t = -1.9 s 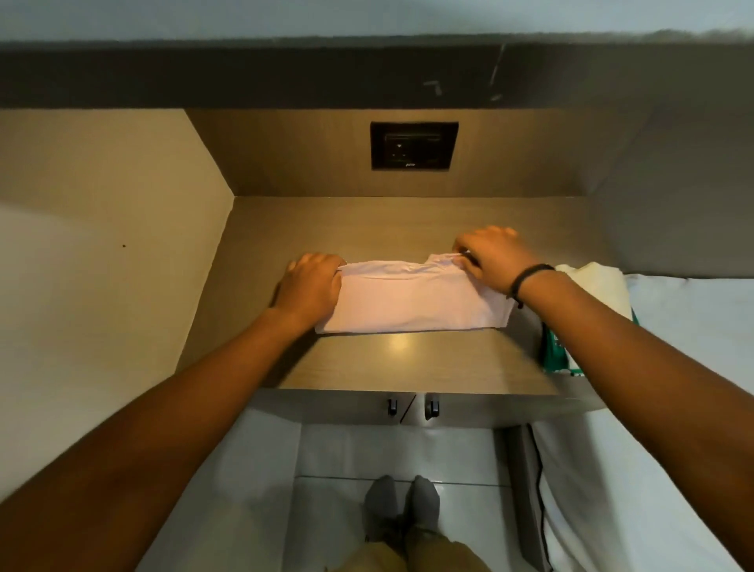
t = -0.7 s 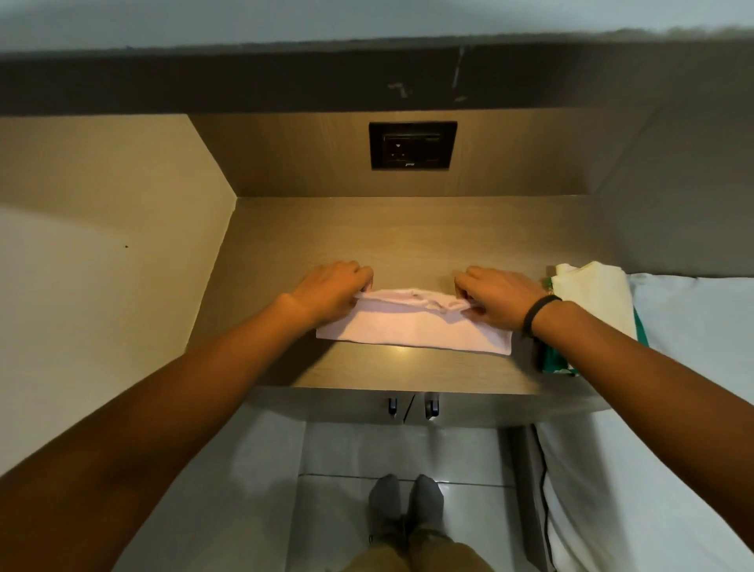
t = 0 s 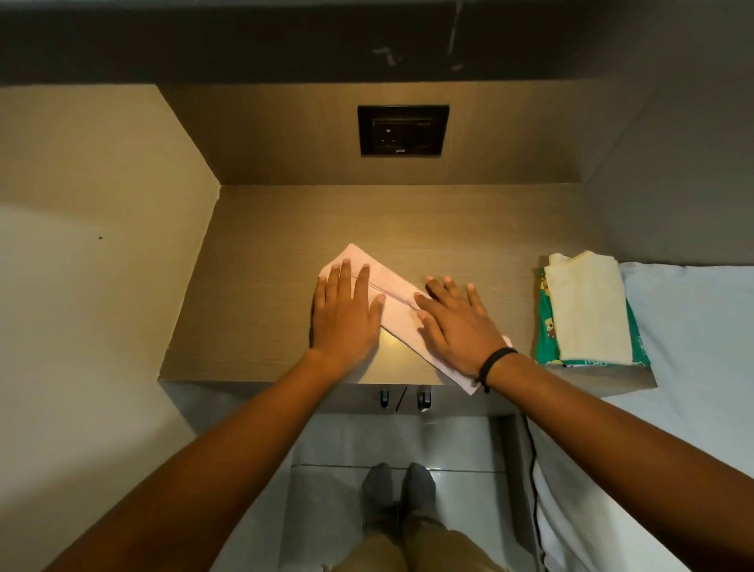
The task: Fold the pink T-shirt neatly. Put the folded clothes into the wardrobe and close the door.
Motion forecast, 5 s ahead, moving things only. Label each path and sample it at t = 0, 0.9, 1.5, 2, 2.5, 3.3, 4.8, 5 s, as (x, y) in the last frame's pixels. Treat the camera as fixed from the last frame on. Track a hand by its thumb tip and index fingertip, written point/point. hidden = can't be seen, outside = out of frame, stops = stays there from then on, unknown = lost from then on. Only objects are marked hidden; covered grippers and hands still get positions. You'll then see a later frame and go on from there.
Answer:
pink T-shirt: (403, 311) (410, 310) (421, 311) (421, 284) (447, 296) (590, 311) hidden hidden
stack of folded cream and green clothes: (589, 310) (589, 310) (589, 310) (589, 310) (589, 310) (589, 310) hidden outside
left hand: (378, 295)/(359, 265) (393, 301)/(384, 272) (389, 365)/(395, 360) (405, 265)/(385, 254) (429, 279)/(422, 278) (580, 300)/(564, 266) unknown
right hand: (423, 314)/(417, 290) (425, 293)/(428, 264) (444, 362)/(439, 346) (438, 256)/(449, 253) (460, 281)/(471, 274) (605, 290)/(615, 257) unknown

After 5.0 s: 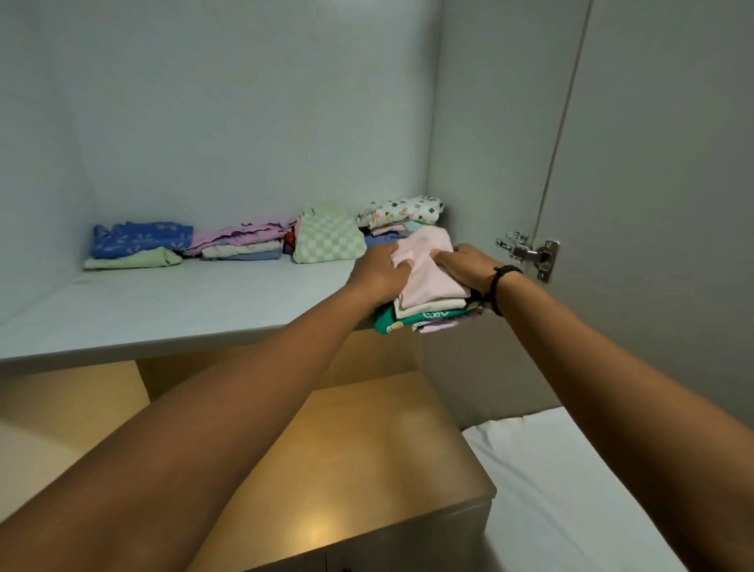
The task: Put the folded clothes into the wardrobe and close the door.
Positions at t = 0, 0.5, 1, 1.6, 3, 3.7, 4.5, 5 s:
pink T-shirt: (425, 267) (433, 260) (441, 246) (447, 254) (447, 254) (447, 254) (447, 254) hidden
stack of folded cream and green clothes: (428, 313) (414, 311) (434, 291) (453, 292) (453, 292) (453, 292) (453, 292) hidden
brown wardrobe door with black handle: (666, 189) (666, 189) (666, 189) (666, 189) (666, 189) (666, 189) hidden outside
left hand: (410, 255)/(403, 244) (414, 274)/(418, 253) (424, 260)/(422, 242) unknown
right hand: (431, 252)/(436, 263) (421, 318)/(432, 276) (449, 277)/(447, 260) unknown

